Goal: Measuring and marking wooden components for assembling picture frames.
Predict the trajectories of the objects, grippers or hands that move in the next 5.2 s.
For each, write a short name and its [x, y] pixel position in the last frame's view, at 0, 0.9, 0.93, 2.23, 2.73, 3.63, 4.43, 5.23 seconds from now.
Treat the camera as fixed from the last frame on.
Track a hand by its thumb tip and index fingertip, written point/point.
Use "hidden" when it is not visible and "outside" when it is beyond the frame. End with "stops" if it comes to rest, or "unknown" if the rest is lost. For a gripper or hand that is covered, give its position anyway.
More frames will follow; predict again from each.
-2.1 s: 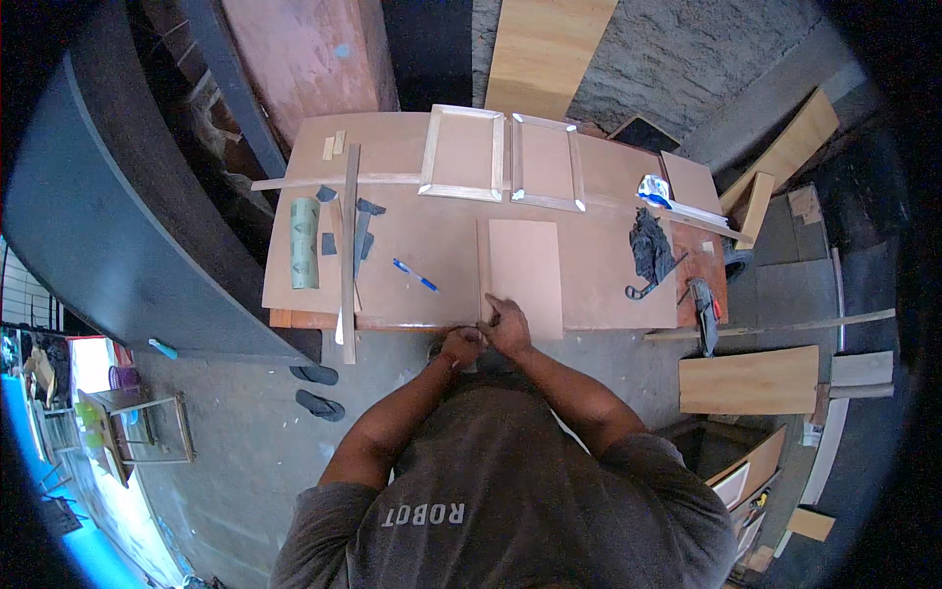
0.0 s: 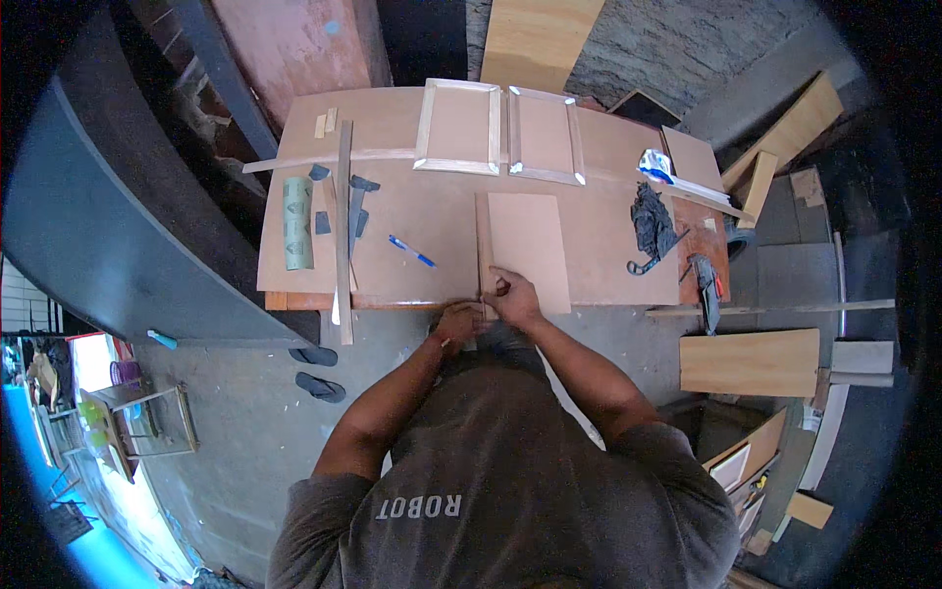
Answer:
right hand: [485, 299]/[494, 271] [485, 295]/[494, 267] [485, 295]/[494, 266] [484, 310]/[496, 269] [480, 306]/[492, 266] [476, 280]/[486, 242] [479, 281]/[493, 242] [478, 280]/[501, 242]

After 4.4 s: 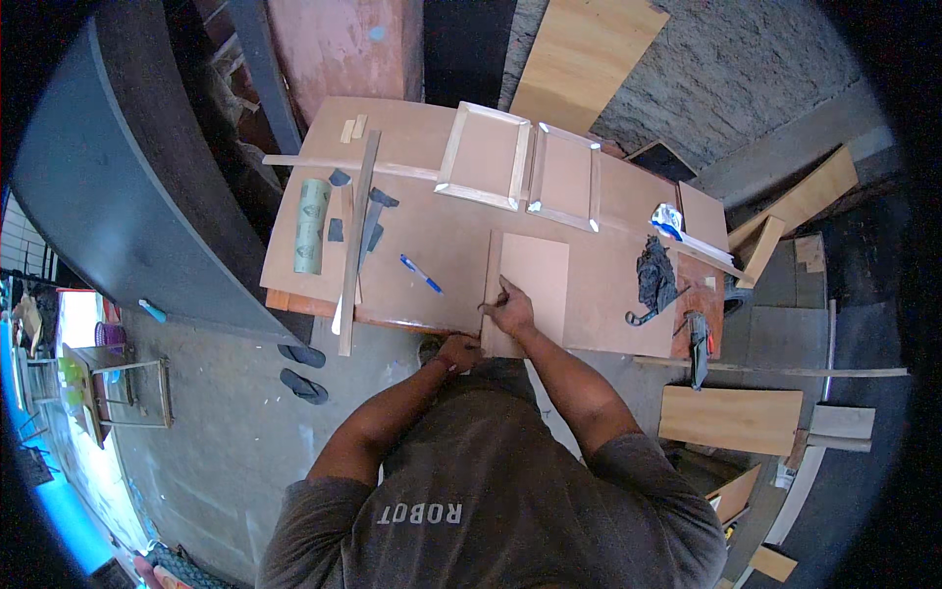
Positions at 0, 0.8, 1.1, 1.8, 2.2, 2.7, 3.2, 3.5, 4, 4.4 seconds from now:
left hand: [482, 355]/[480, 351] [477, 350]/[473, 343] [476, 349]/[472, 343] [478, 345]/[472, 340] [473, 344]/[468, 323] stops

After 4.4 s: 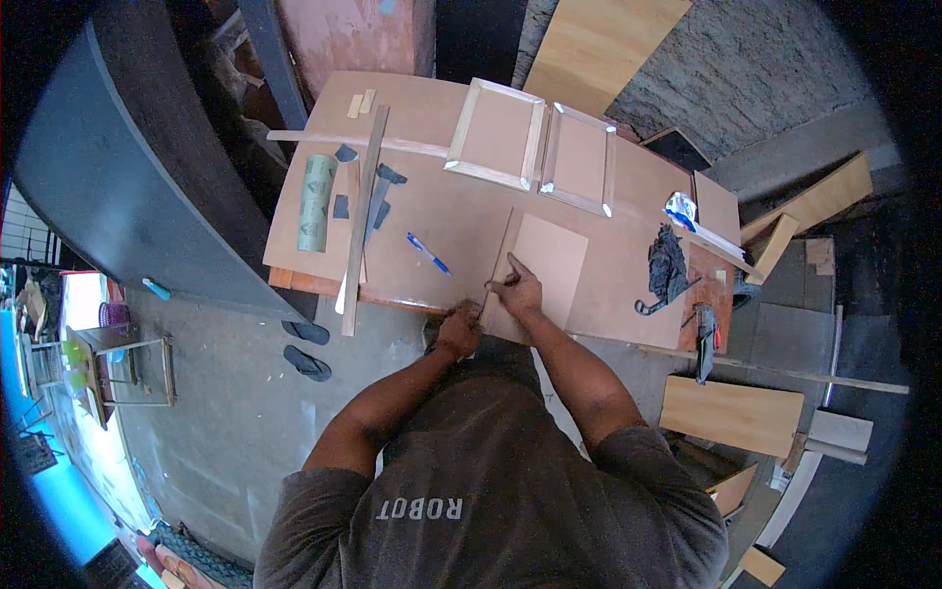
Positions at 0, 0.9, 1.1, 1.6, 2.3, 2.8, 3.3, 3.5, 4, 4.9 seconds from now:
left hand: [480, 325]/[477, 306] [478, 326]/[478, 314] [479, 328]/[477, 318] [484, 329]/[477, 319] [481, 327]/[477, 320] [484, 329]/[476, 321] [481, 329]/[478, 318] [483, 326]/[478, 316] [483, 329]/[471, 316] [493, 333]/[486, 326]

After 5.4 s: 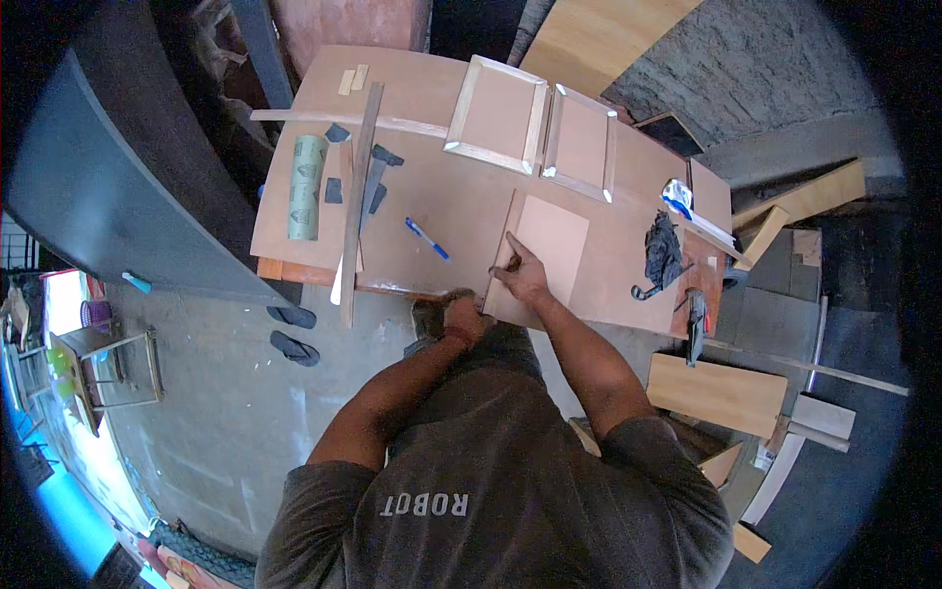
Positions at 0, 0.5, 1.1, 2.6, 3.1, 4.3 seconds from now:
rectangular MDF backing board: [545, 258] [545, 258] [545, 258] [543, 265] [542, 264] [559, 276]
short light wooden strip: [346, 187] [346, 187] [346, 187] [346, 187] [350, 221] [402, 257]
long dark wooden strip: [355, 202] [355, 202] [355, 202] [349, 182] [336, 194] [356, 195]
left hand: [495, 318]/[484, 310] [491, 319]/[479, 309] [492, 318]/[479, 309] [338, 247]/[332, 231] [359, 251]/[340, 250] [390, 306]/[393, 283]
right hand: [494, 273]/[510, 233] [494, 272]/[510, 232] [493, 273]/[510, 233] [551, 287]/[563, 278] [570, 278]/[578, 267] [603, 267]/[596, 255]

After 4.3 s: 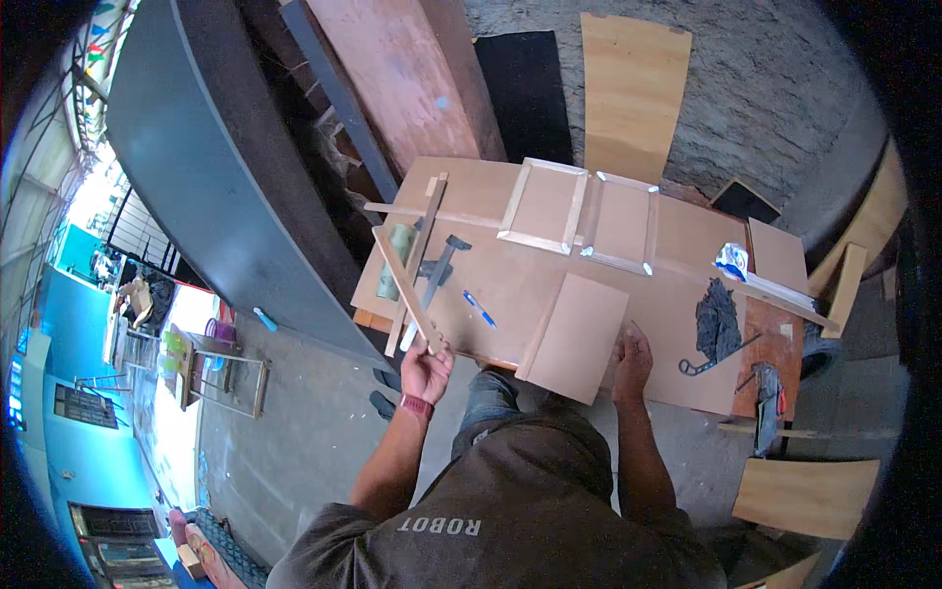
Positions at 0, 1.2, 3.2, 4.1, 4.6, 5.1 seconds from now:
short light wooden strip: [406, 290] [615, 310] [610, 343] [605, 349] [605, 349] [605, 340]
left hand: [422, 342]/[430, 329] [527, 385]/[531, 356] [482, 389]/[484, 380] [491, 388]/[491, 381] [498, 389]/[497, 381] [489, 391]/[490, 382]
right hand: [629, 332]/[627, 323] [636, 321]/[622, 281] [603, 339]/[624, 331] [611, 366]/[615, 369] [589, 403]/[589, 401] [597, 389]/[602, 388]

